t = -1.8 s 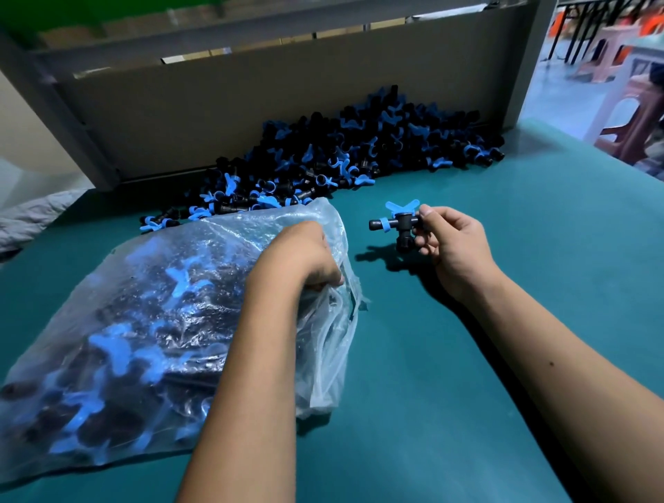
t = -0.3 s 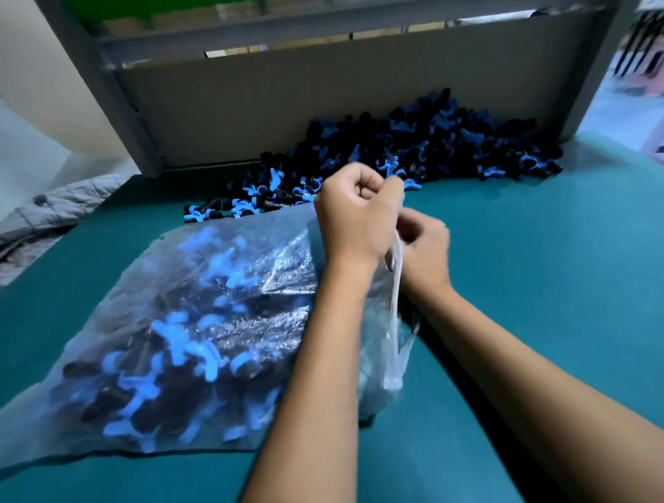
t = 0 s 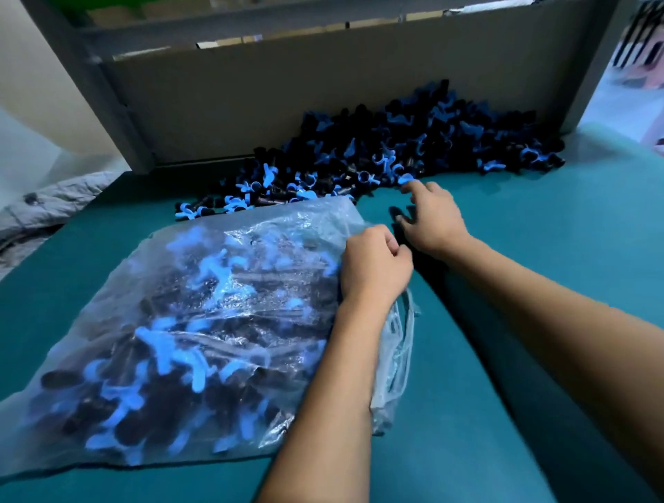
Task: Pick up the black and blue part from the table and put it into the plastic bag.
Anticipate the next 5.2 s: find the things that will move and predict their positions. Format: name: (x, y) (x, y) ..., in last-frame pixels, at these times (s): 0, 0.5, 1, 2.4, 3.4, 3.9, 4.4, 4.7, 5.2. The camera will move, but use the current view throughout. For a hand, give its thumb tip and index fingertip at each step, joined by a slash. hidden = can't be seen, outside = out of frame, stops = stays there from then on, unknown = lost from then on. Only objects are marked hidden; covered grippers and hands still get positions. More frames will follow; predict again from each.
black and blue valve: (407, 181) (389, 185) (435, 231) (446, 225) (440, 223) hidden hidden hidden hidden
black and blue valve: hidden hidden (416, 203) (416, 203) (416, 203) (416, 203) (416, 203) (392, 202) (425, 230)
left hand: (397, 246)/(391, 257) (386, 243)/(385, 251) (402, 249)/(405, 225) (418, 232)/(415, 227) (368, 234)/(376, 228) (401, 159)/(401, 160) (375, 173)/(376, 171) (389, 264)/(400, 263) (379, 238)/(380, 243)
right hand: (400, 214)/(406, 191) (387, 204)/(367, 187) (460, 217)/(474, 220) (474, 217)/(478, 215) (452, 240)/(457, 227) unknown

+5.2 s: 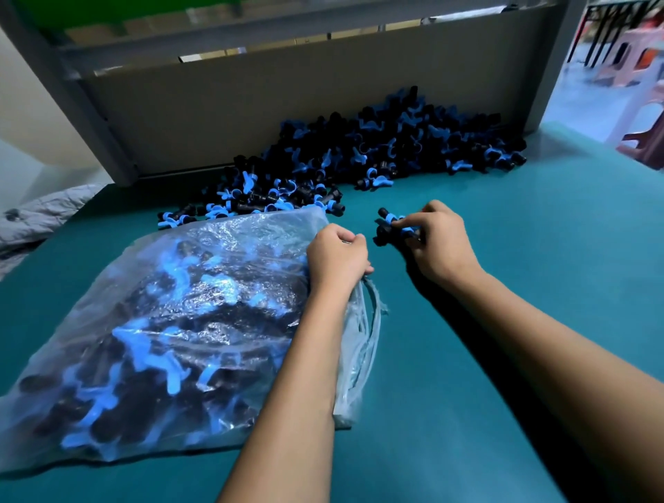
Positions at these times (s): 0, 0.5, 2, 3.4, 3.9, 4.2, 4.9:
translucent plastic zip bag of parts: (192, 334) (194, 333) (194, 333) (197, 335) (190, 342) (177, 338) (184, 345)
black and blue valve: (394, 228) (394, 239) (408, 227) (419, 204) hidden hidden hidden
left hand: (352, 238)/(353, 243) (384, 230)/(383, 236) (387, 241)/(381, 233) (338, 258)/(341, 250) (354, 175)/(352, 173) (334, 158)/(326, 159) (332, 270)/(338, 263)
right hand: (413, 238)/(396, 223) (416, 244)/(413, 233) (429, 223)/(431, 216) (437, 219)/(427, 213) (327, 280)/(326, 269) (295, 290)/(277, 280) (355, 232)/(322, 196)

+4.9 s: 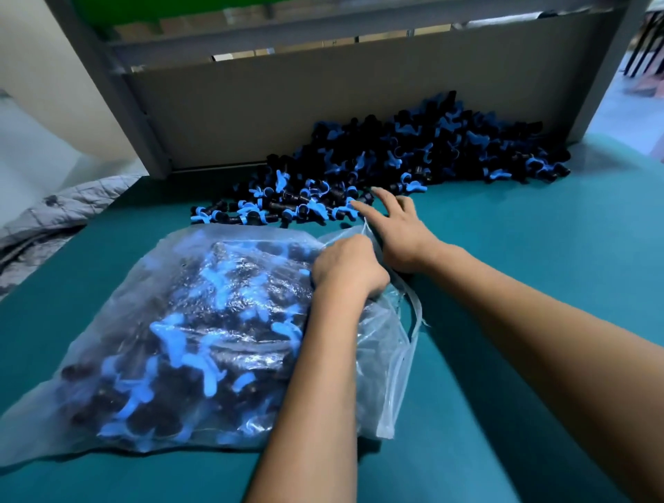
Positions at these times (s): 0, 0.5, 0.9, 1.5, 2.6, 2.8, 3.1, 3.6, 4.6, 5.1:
translucent plastic zip bag of parts: (218, 340) (219, 340) (230, 336) (230, 336) (230, 336) (230, 336) (230, 335) (231, 337) (235, 336) (225, 332)
black and blue valve: (345, 213) (385, 220) (442, 249) (446, 242) (447, 222) (457, 224) (495, 210) (483, 213) (450, 236) hidden
left hand: (365, 275)/(370, 267) (366, 269)/(373, 266) (419, 235)/(415, 225) (438, 251)/(431, 236) (436, 227)/(424, 234) (453, 214)/(440, 231) (408, 265)/(388, 239) (406, 250)/(387, 253) (383, 213)/(371, 229) (390, 152)/(376, 156)
right hand: (387, 237)/(356, 198) (399, 246)/(393, 240) (471, 241)/(469, 237) (464, 245)/(464, 238) (447, 256)/(464, 240) (450, 249)/(457, 239) (514, 219)/(488, 229) (505, 219)/(484, 228) (467, 253)/(468, 236) (317, 292)/(306, 277)

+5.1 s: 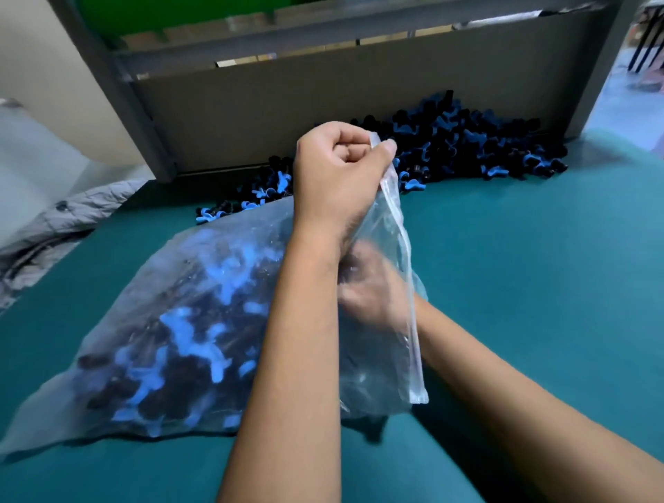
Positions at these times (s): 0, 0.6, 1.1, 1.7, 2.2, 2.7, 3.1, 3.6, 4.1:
translucent plastic zip bag of parts: (228, 322) (218, 326) (218, 332) (231, 328) stops
black and blue valve: hidden hidden (311, 210) (434, 215) (447, 234) (447, 240) (447, 242) (445, 247) (442, 245)
left hand: (383, 150)/(370, 154) (356, 214)/(365, 217) (367, 271)/(366, 269) (403, 229)/(396, 226) (428, 243)/(422, 235) (435, 247)/(420, 245) (437, 249)/(429, 237) (441, 253)/(433, 237) (437, 230)/(432, 239)
right hand: (316, 285)/(305, 271) (404, 211)/(389, 207) (358, 215)/(316, 201) (452, 229)/(456, 223) (473, 230)/(469, 234) (459, 240)/(461, 237) (453, 250)/(461, 239) (465, 238)/(473, 228) (440, 249)/(434, 252)

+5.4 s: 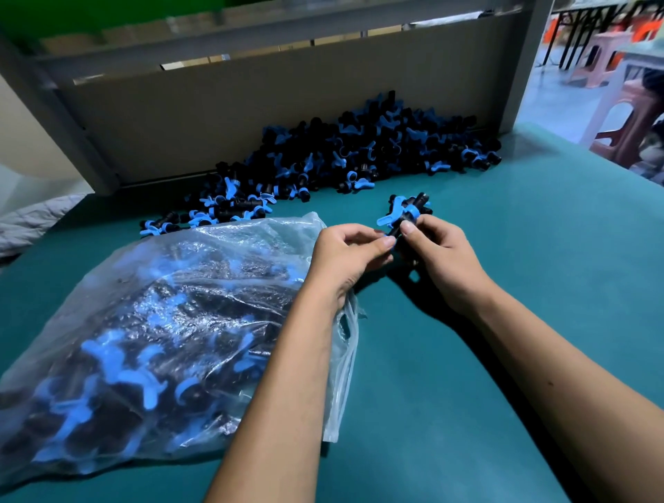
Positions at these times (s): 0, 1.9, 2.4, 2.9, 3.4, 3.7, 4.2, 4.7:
black and blue valve: (408, 206) (408, 206) (405, 209) (382, 248) (382, 235) (380, 244) (373, 222) (423, 199)
left hand: (393, 245)/(387, 243) (327, 181)/(323, 182) (354, 248)/(359, 251) (360, 235)/(360, 246) (374, 246)/(363, 239) (376, 255)/(367, 243) (365, 228)/(353, 233) (354, 268)/(322, 227)

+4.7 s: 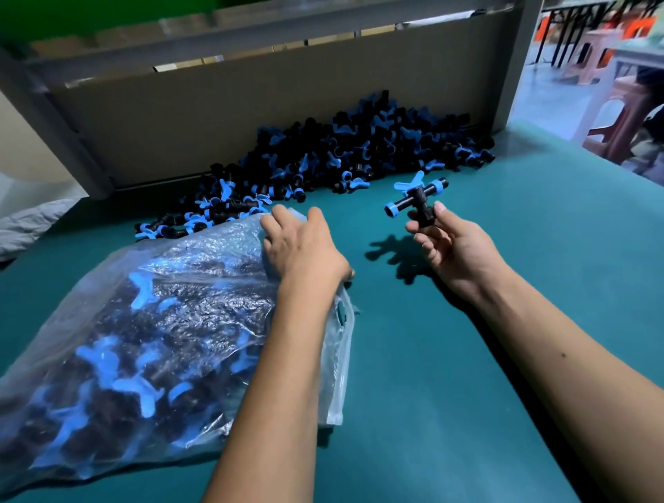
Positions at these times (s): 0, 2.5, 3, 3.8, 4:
translucent plastic zip bag of parts: (171, 344) (171, 359) (152, 353) (173, 349) (173, 349)
black and blue valve: hidden hidden (371, 204) (371, 239) (384, 237)
left hand: (350, 267)/(318, 227) (215, 228)/(215, 254) (251, 181)/(261, 174) (347, 238)/(351, 239) (365, 249)/(371, 238)
right hand: (434, 207)/(412, 217) (273, 233)/(278, 215) (356, 196)/(347, 179) (395, 234)/(393, 227) (399, 223)/(394, 225)

